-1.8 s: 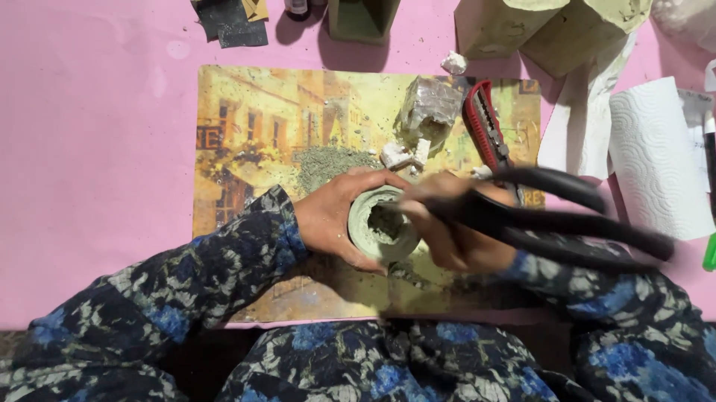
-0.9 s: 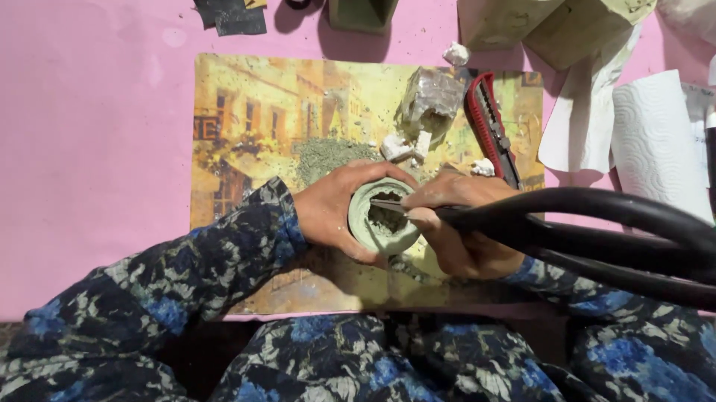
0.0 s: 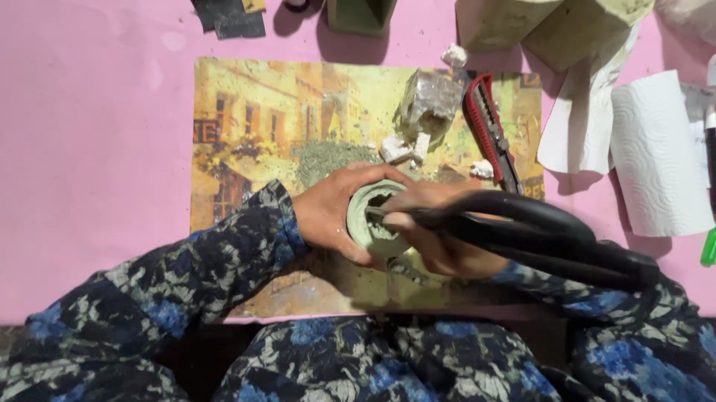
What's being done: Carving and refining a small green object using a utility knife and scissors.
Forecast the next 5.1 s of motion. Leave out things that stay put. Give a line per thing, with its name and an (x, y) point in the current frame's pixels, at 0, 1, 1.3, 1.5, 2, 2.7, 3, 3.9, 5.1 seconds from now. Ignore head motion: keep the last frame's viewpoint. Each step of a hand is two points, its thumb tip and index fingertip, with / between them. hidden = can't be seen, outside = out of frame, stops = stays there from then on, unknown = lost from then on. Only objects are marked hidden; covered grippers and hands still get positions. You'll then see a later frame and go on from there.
large black-handled scissors: (475, 223) (502, 228) (511, 242) (484, 238) (479, 234) (504, 254) (465, 242) (491, 227) (537, 236)
right hand: (402, 217)/(398, 210) (399, 223)/(397, 216) (402, 239)/(398, 230) (397, 245)/(393, 233) (398, 233)/(398, 229) (405, 240)/(405, 237) (401, 231)/(402, 231) (407, 234)/(406, 234) (433, 220)/(425, 210)

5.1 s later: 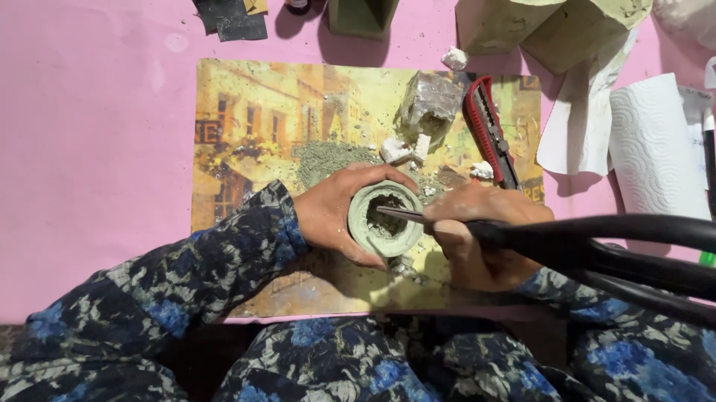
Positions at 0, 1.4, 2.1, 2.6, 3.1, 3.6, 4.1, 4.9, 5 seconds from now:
small round green pot: (386, 218) (383, 219) (391, 208) (394, 212) (395, 213) stops
large black-handled scissors: (537, 239) (522, 231) (544, 198) (579, 125) (542, 179) (516, 223) (544, 196) (517, 211) (519, 199)
left hand: (380, 267)/(415, 192) (377, 265)/(410, 190) (372, 248)/(406, 154) (379, 256)/(403, 172) (399, 264)/(407, 176) (401, 263)/(409, 177) (391, 263)/(412, 180) (406, 264)/(414, 181) (401, 263)/(414, 178)
right hand: (435, 223)/(427, 213) (410, 236)/(403, 226) (476, 218)/(493, 180) (553, 139)/(545, 128) (500, 201)/(489, 162) (522, 255)/(490, 199) (517, 247)/(522, 182) (452, 218)/(466, 187) (462, 216)/(484, 184)

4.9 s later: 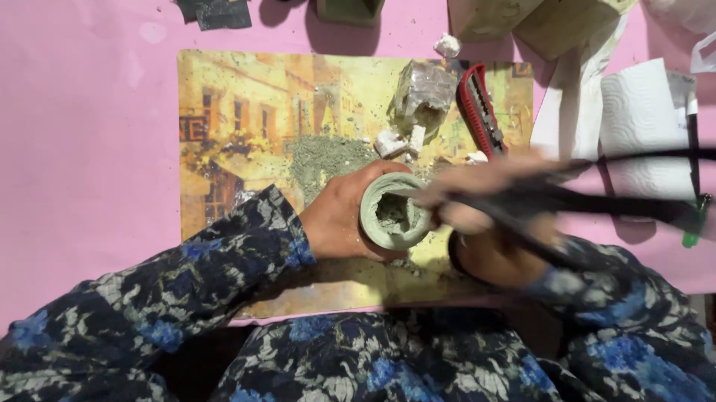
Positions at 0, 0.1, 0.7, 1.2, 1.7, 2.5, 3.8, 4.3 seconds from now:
small round green pot: (396, 211) (395, 208) (394, 210) (394, 207) (393, 210) (390, 208) stops
large black-handled scissors: (520, 205) (522, 193) (567, 231) (569, 220) (555, 217) (498, 192) (600, 173) (578, 142)
left hand: (402, 258)/(408, 173) (398, 257)/(408, 170) (397, 256)/(406, 171) (398, 255)/(408, 172) (397, 257)/(405, 172) (395, 257)/(405, 172) (384, 266)/(400, 163) (399, 256)/(393, 166)
right hand: (454, 214)/(467, 182) (463, 211)/(486, 179) (528, 224)/(484, 186) (552, 202)/(513, 152) (500, 212)/(490, 165) (456, 195)/(474, 168) (609, 224)/(546, 200) (569, 132)/(497, 157)

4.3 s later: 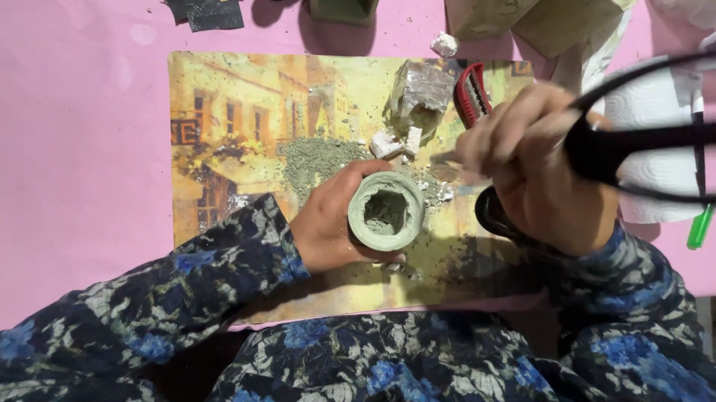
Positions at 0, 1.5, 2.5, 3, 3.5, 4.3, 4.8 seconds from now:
large black-handled scissors: (582, 145) (545, 229) (542, 238) (511, 229) (500, 221) (503, 217) (532, 228)
left hand: (399, 261)/(393, 169) (397, 262)/(405, 176) (397, 260)/(404, 176) (396, 260)/(403, 176) (399, 260)/(403, 171) (395, 267)/(404, 178) (396, 265)/(404, 180)
right hand: (572, 135)/(498, 161) (535, 244)/(512, 242) (516, 246)/(488, 247) (486, 221)/(490, 235) (503, 240)/(486, 242) (487, 223)/(478, 230) (503, 227)/(494, 236)

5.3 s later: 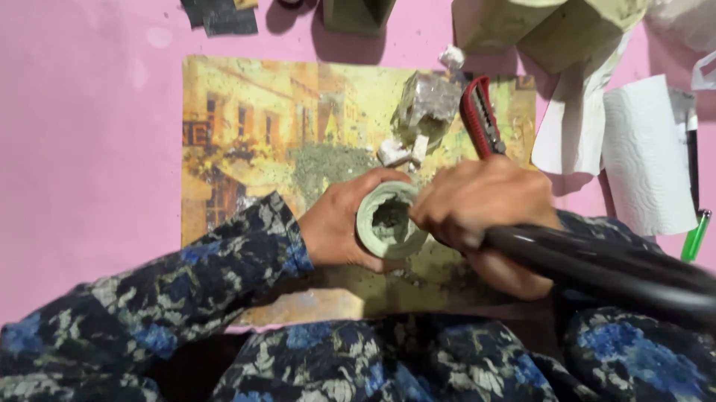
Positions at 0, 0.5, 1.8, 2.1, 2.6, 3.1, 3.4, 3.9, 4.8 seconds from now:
large black-handled scissors: (520, 243) (510, 240) (522, 230) (532, 239) (521, 235) (494, 226) (483, 220) (487, 224) (563, 227)
left hand: (397, 268)/(407, 182) (399, 267)/(407, 181) (397, 262)/(408, 180) (399, 266)/(410, 183) (398, 266)/(409, 183) (399, 265)/(409, 180) (396, 265)/(408, 179) (396, 267)/(410, 181) (394, 269)/(414, 161)
right hand: (465, 242)/(476, 240) (473, 235)/(488, 245) (499, 240)/(499, 245) (487, 243)/(487, 239) (482, 240)/(485, 239) (472, 236)/(479, 236) (452, 241)/(463, 244) (468, 240)/(463, 231) (605, 249)/(537, 245)

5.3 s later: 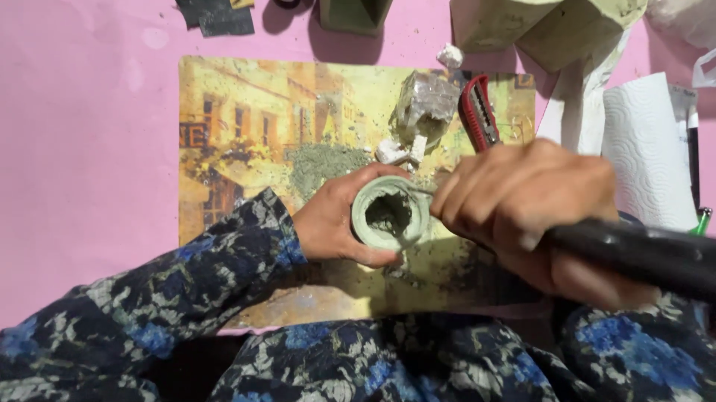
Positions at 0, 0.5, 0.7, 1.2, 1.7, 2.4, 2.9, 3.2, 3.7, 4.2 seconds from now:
large black-handled scissors: (571, 238) (554, 243) (463, 203) (489, 223) (496, 226) (560, 256) (535, 250) (484, 225) (490, 218) (507, 198)
right hand: (515, 251)/(529, 250) (504, 248)/(505, 248) (481, 258)/(460, 232) (458, 248)/(472, 243) (465, 257)/(470, 240) (504, 256)/(514, 260) (481, 250)/(476, 247) (471, 253)/(490, 248) (462, 225)/(472, 238) (490, 220)/(470, 238)

